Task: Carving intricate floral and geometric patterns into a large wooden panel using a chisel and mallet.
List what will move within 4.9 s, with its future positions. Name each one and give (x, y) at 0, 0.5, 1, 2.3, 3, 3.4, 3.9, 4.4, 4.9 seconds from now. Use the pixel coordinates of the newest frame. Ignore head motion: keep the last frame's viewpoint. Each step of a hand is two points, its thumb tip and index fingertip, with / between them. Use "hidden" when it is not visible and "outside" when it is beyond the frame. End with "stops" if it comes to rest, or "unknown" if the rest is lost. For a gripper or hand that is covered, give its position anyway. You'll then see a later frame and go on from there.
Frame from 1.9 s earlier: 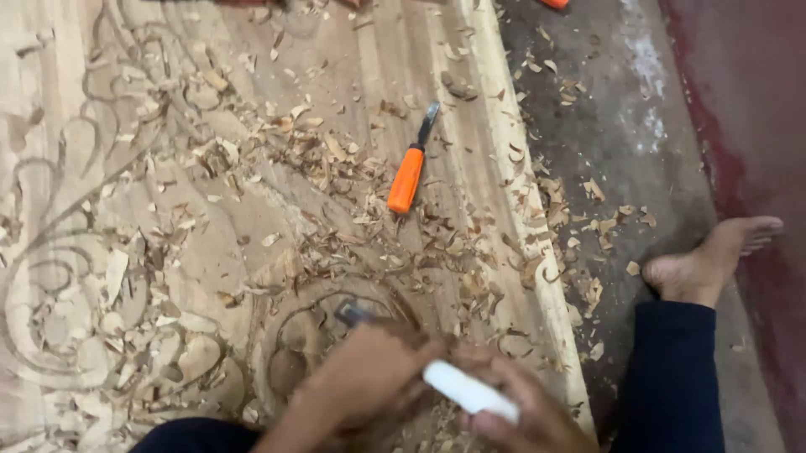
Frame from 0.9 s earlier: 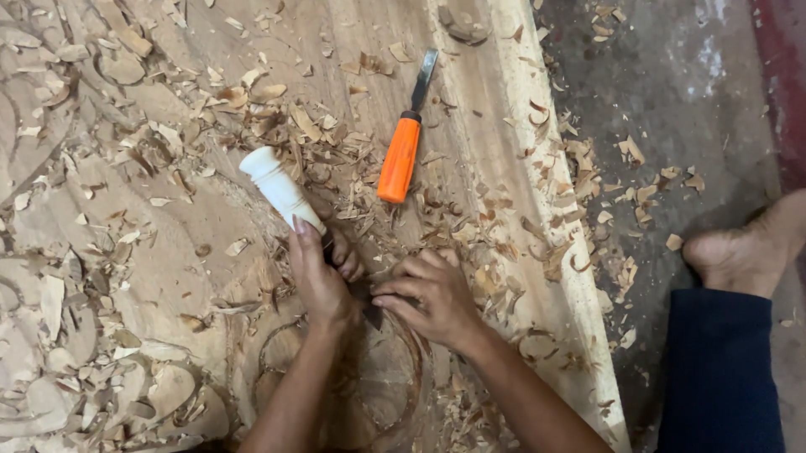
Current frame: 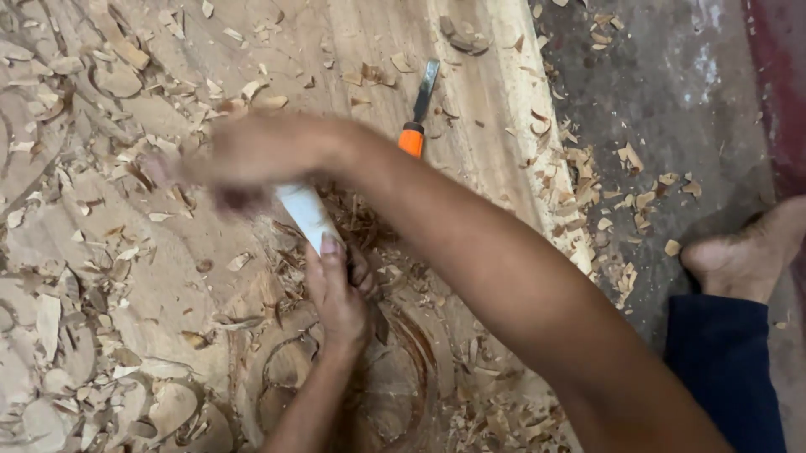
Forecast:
white-handled chisel: (330, 249) (340, 245) (350, 249) (299, 243) (467, 408) (461, 429) (452, 414) stops
left hand: (329, 241)/(340, 244) (345, 242)/(356, 238) (354, 246)/(364, 242) (273, 231)/(311, 217) (460, 426)/(455, 418) (424, 405)/(436, 396) (418, 385)/(433, 382) (410, 384)/(431, 388) (414, 379)/(430, 376)
right hand: (151, 172)/(213, 204) (176, 172)/(254, 218) (194, 170)/(271, 226) (410, 342)/(383, 327) (637, 345)/(676, 322) (544, 426)/(536, 398) (468, 448)/(468, 400) stops

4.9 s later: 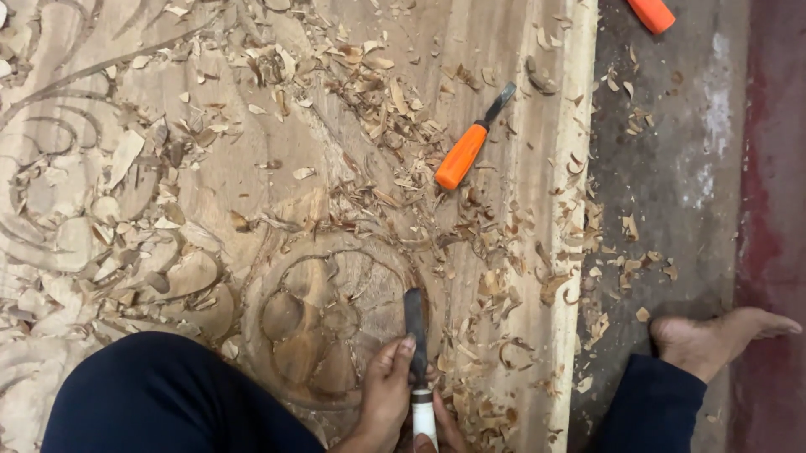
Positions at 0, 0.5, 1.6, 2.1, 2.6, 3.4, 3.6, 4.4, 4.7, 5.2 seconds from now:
white-handled chisel: (421, 390) (429, 386) (451, 353) (474, 369) (463, 281) (330, 188) (334, 192) (332, 192) (337, 192) (336, 185)
left hand: (408, 343)/(421, 347) (413, 340)/(428, 345) (428, 325)/(440, 329) (449, 332)/(460, 335) (464, 287)/(483, 264) (341, 157)/(339, 166) (343, 158)/(341, 166) (340, 162)/(338, 172) (347, 164)/(345, 172) (345, 153)/(347, 162)
right hand: (424, 434)/(433, 398) (436, 426)/(441, 381) unknown

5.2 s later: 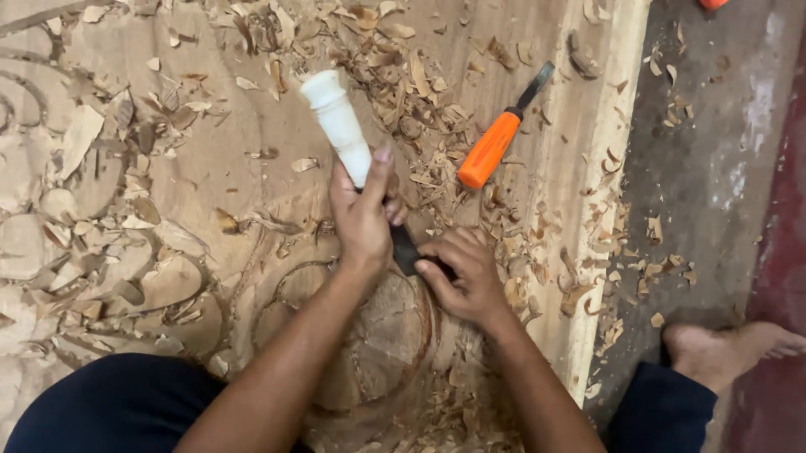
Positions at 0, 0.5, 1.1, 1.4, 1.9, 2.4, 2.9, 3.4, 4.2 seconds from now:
white-handled chisel: (364, 185) (354, 204) (362, 202) (407, 214) (386, 190) (361, 179) (327, 206) (323, 206) (350, 198)
left hand: (384, 151)/(381, 159) (368, 172)/(367, 175) (378, 171)/(374, 181) (426, 184)/(424, 190) (406, 156)/(402, 163) (372, 145)/(373, 151) (334, 176)/(344, 184) (325, 178)/(338, 184) (352, 169)/(361, 181)
right hand: (418, 263)/(423, 255) (412, 265)/(423, 258) (418, 274)/(434, 271) (437, 293)/(441, 291) (460, 312)/(452, 307) (458, 299)/(449, 298) (406, 264)/(413, 252) (405, 264)/(412, 255) (417, 265)/(424, 261)

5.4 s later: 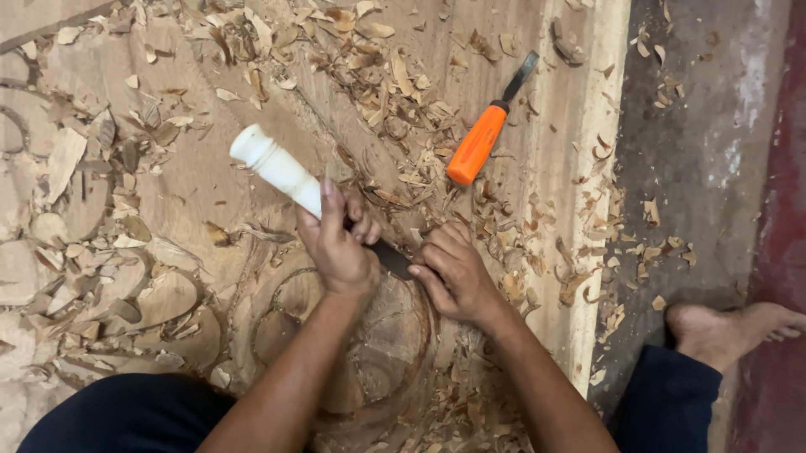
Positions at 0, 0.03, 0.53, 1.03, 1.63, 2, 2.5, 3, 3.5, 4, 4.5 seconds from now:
white-handled chisel: (329, 211) (331, 209) (362, 193) (357, 200) (390, 214) (414, 219) (439, 327) (456, 401) (472, 380) (471, 382) (485, 374)
left hand: (332, 183)/(338, 187) (332, 182)/(338, 185) (375, 164)/(379, 168) (371, 173)/(373, 180) (406, 181)/(408, 184) (446, 213)/(442, 194) (476, 415)/(473, 387) (424, 350)/(419, 367) (424, 343)/(429, 358) stops
right hand: (411, 268)/(423, 267) (412, 268)/(423, 267) (436, 281)/(433, 282) (432, 275)/(427, 267) (439, 305)/(438, 304) (461, 371)/(449, 378) unknown

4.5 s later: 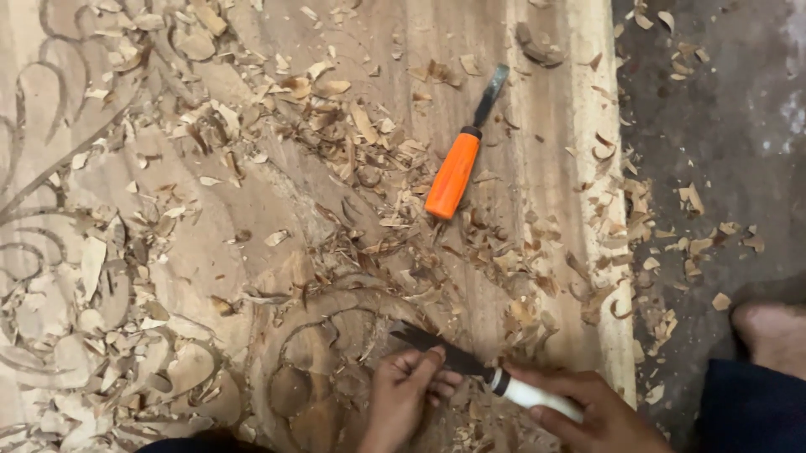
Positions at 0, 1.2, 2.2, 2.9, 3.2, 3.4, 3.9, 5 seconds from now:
white-handled chisel: (497, 380) (513, 378) (293, 243) (301, 241) (305, 241) (305, 244) (291, 251) (326, 228)
left hand: (435, 354)/(445, 367) (404, 400)/(406, 382) (286, 228)/(290, 224) (294, 223)/(301, 229) (301, 230)/(305, 232) (298, 232)/(301, 230) (286, 235)/(296, 240) (322, 207)/(330, 208)
right hand: (533, 413)/(507, 371) (521, 434)/(527, 383) (386, 282)/(388, 270) (391, 281)/(394, 270) (396, 280)/(398, 271) (393, 277)/(396, 270) (390, 278)/(394, 270) (398, 274)/(405, 269)

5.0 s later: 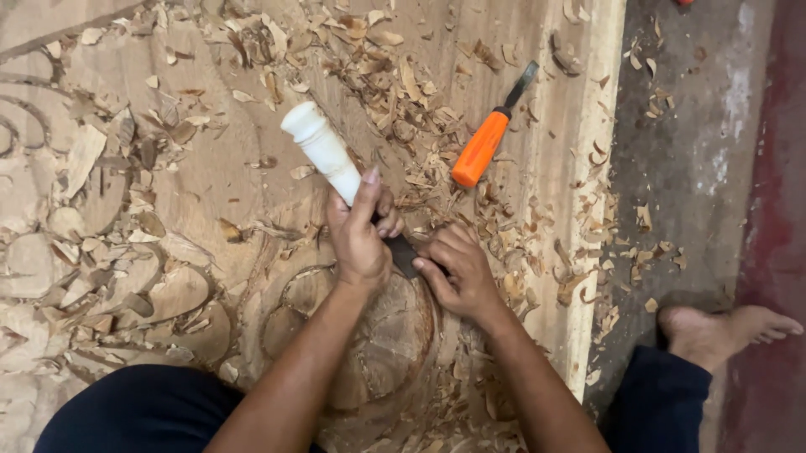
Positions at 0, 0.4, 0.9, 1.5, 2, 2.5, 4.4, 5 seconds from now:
white-handled chisel: (356, 199) (357, 198) (388, 213) (361, 194) (358, 200) (357, 197) hidden (429, 419)
left hand: (369, 174)/(370, 178) (370, 174)/(370, 180) (396, 184)/(398, 194) (370, 173)/(374, 183) (374, 179)/(380, 192) (365, 176)/(372, 183) (475, 434)/(487, 411) (419, 360)/(424, 366)
right hand: (415, 260)/(424, 256) (416, 261)/(430, 261) (430, 286)/(438, 288) (411, 265)/(421, 258) (410, 266)/(421, 258) (415, 266)/(430, 265) unknown

